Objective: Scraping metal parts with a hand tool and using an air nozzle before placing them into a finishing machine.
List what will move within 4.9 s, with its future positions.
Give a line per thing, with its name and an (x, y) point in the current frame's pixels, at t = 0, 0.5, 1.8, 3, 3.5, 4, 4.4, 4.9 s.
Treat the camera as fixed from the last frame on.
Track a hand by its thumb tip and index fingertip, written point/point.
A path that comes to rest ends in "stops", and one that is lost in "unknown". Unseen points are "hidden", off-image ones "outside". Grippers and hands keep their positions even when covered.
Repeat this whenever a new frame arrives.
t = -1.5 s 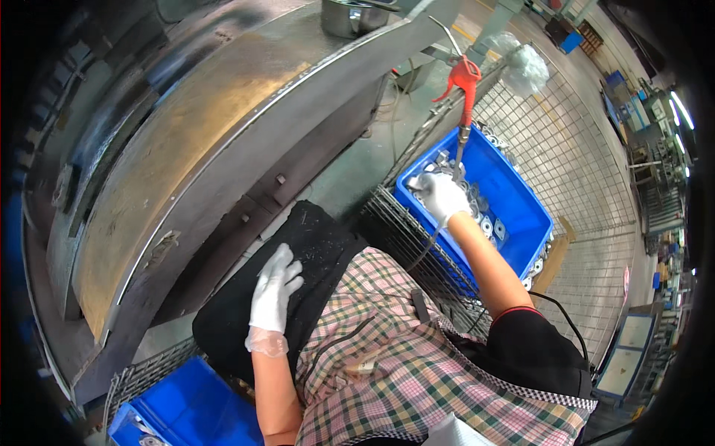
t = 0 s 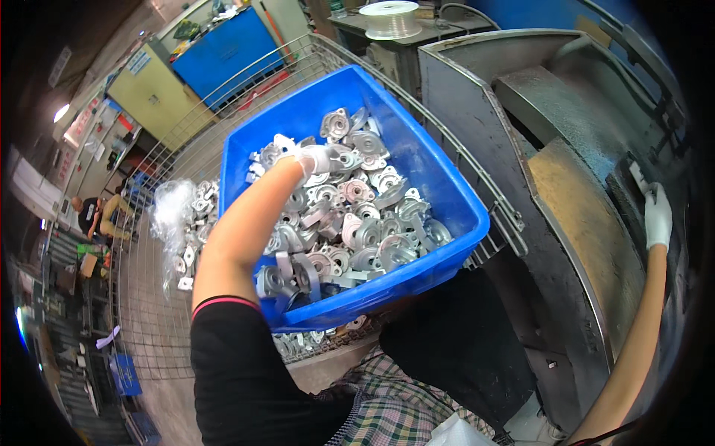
red air blow gun: hidden hidden hidden hidden hidden hidden (533, 409) (521, 367)
silver cast metal flange: (638, 177) (622, 316) (623, 316) (621, 327) (532, 347) (497, 308) stops
silver cast metal flange: (338, 159) (342, 160) (645, 181) (660, 204) stops
left hand: (341, 170)/(338, 158) (346, 163)/(339, 154) (627, 165)/(630, 161) (618, 324)/(620, 290) (546, 320)/(547, 334) (508, 286)/(507, 297) (515, 295)/(507, 308) (507, 289)/(509, 297)
right hand: (650, 194)/(652, 185) (618, 341)/(623, 333) (624, 337)/(622, 330) (612, 352)/(618, 339) unknown

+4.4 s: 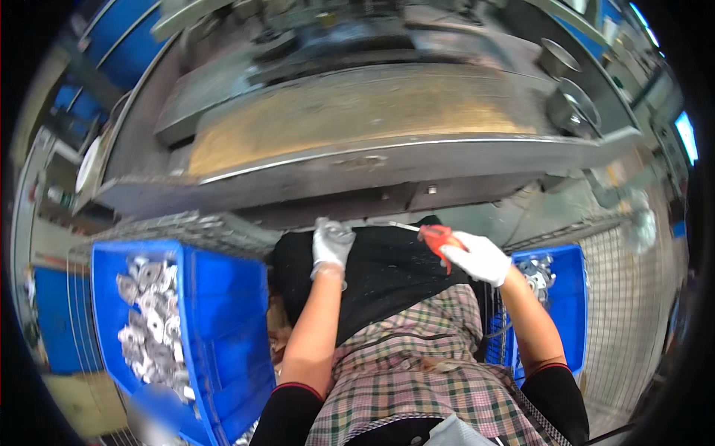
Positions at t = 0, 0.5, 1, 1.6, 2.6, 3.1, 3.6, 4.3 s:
red air blow gun: (438, 239) (389, 238) (388, 235) (362, 227) (365, 221) (357, 226) (350, 226) (370, 242)
left hand: (323, 216)/(330, 230) (315, 221)/(324, 223) (318, 222)/(327, 223) (305, 231)/(317, 224) (316, 226)/(327, 217) (322, 228)/(327, 215) (313, 223)/(335, 213) (310, 223)/(331, 213)
right hand: (449, 249)/(448, 245) (390, 245)/(400, 246) (390, 243)/(401, 243) (362, 237)/(375, 241) (366, 228)/(379, 235) (362, 233)/(375, 231) (357, 234)/(369, 229) (375, 250)/(389, 243)

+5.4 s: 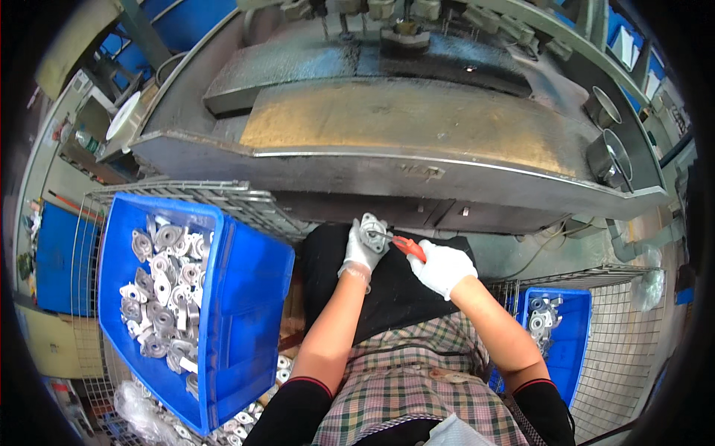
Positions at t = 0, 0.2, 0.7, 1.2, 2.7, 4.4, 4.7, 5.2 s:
red air blow gun: (409, 248) (446, 246) (636, 251) (626, 264) stops
silver cast metal flange: (374, 233) (373, 236) (369, 99) (382, 75) (398, 118) (408, 118) (413, 118) (415, 119)
small long-handled brush: (618, 166) (618, 166) (618, 166) (618, 166) (621, 161) (501, 47) (470, 41) (434, 38)
left hand: (351, 220)/(369, 215) (359, 218)/(378, 215) (387, 102)/(369, 71) (404, 93)/(399, 67) (406, 131)/(406, 104) (414, 129)/(411, 105) (420, 127)/(416, 105) (419, 128)/(417, 105)
right hand: (413, 260)/(425, 257) (447, 262)/(455, 253) (623, 250)/(625, 249) (620, 205)/(631, 197) (631, 168)/(633, 165) (513, 40)/(507, 38) (478, 33)/(480, 40) (447, 29)/(448, 30)

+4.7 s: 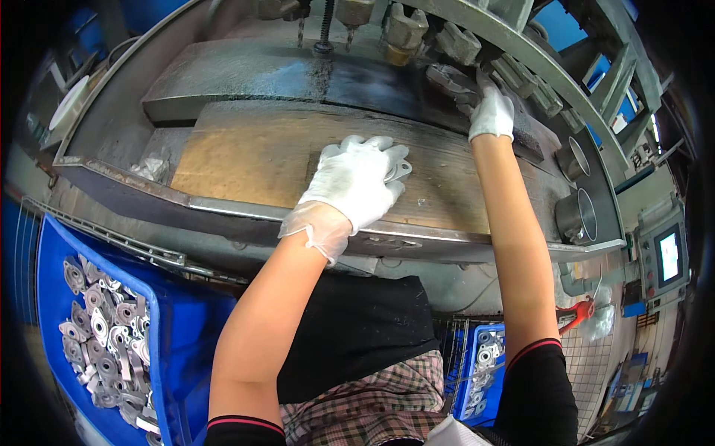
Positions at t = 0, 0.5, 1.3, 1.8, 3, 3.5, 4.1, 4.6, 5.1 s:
red air blow gun: (579, 312) (579, 312) (579, 312) (579, 312) (579, 312) (571, 304) (585, 289) (393, 317) (377, 310)
silver cast metal flange: (391, 168) (393, 169) (370, 163) (388, 167) (412, 125) (396, 159) (349, 287) (332, 286) (334, 275)
small long-handled brush: (468, 80) (430, 71) (330, 57) (488, 107) (585, 231) stops
left hand: (399, 183)/(397, 151) (398, 184)/(398, 152) (394, 179)/(382, 161) (395, 183)/(394, 150) (431, 144)/(419, 107) (416, 173)/(398, 135) (320, 266)/(359, 276) (306, 265)/(336, 271) (313, 262)/(331, 260)
right hand: (481, 75)/(477, 81) (449, 64)/(448, 64) (349, 59)/(354, 64) (494, 119)/(486, 108) (601, 278)/(603, 268) (584, 303)/(587, 303) (582, 300)/(578, 291) (397, 334)/(404, 319) (383, 328)/(393, 315)

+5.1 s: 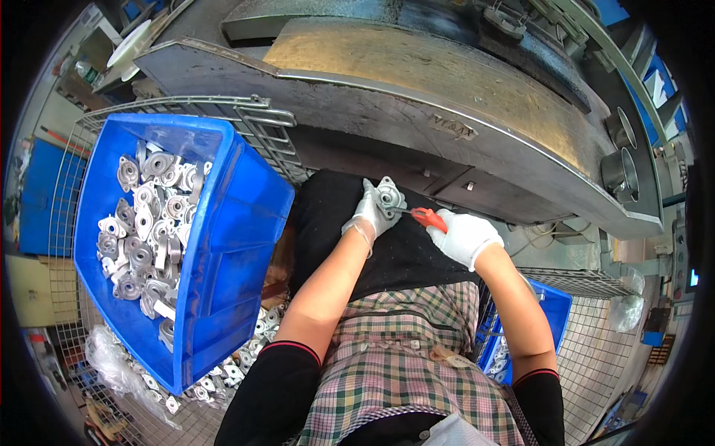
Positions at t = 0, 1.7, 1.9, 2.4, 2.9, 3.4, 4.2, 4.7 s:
red air blow gun: (428, 219) (424, 206) (411, 192) (420, 192) (437, 195) (427, 196) (432, 226) (524, 232)
silver cast metal flange: (389, 197) (388, 200) (374, 200) (384, 199) stops
right hand: (433, 231)/(443, 223) (427, 218)/(438, 212) (415, 203)/(425, 198) (424, 203)/(434, 199) (439, 205)/(448, 203) (429, 206)/(439, 203) (437, 238)/(447, 233) (513, 245)/(517, 229)

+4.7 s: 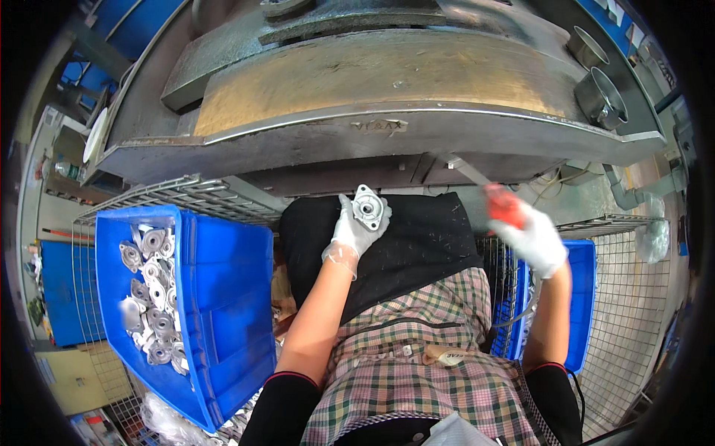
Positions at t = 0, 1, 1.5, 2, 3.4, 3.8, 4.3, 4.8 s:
red air blow gun: (504, 206) (632, 217) stops
silver cast metal flange: (366, 207) (486, 248) hidden hidden hidden hidden hidden hidden
silver cast metal flange: (286, 4) (286, 4) (286, 4) (286, 4) (364, 26) (437, 69) stops
silver cast metal flange: hidden hidden hidden (144, 314) (264, 106) (296, 80) (285, 11) (288, 5)
left hand: (338, 196)/(373, 193) (483, 218)/(493, 223) (388, 231)/(377, 205) (156, 327)/(153, 317) (256, 98)/(252, 88) (297, 102)/(289, 92) (281, 24)/(272, 24) (266, 12)/(273, 9)
right hand: (495, 224)/(499, 204) (495, 248)/(498, 226) (556, 238)/(557, 231) (513, 108)/(499, 95) (391, 35)/(380, 23) (458, 92)/(458, 82) stops

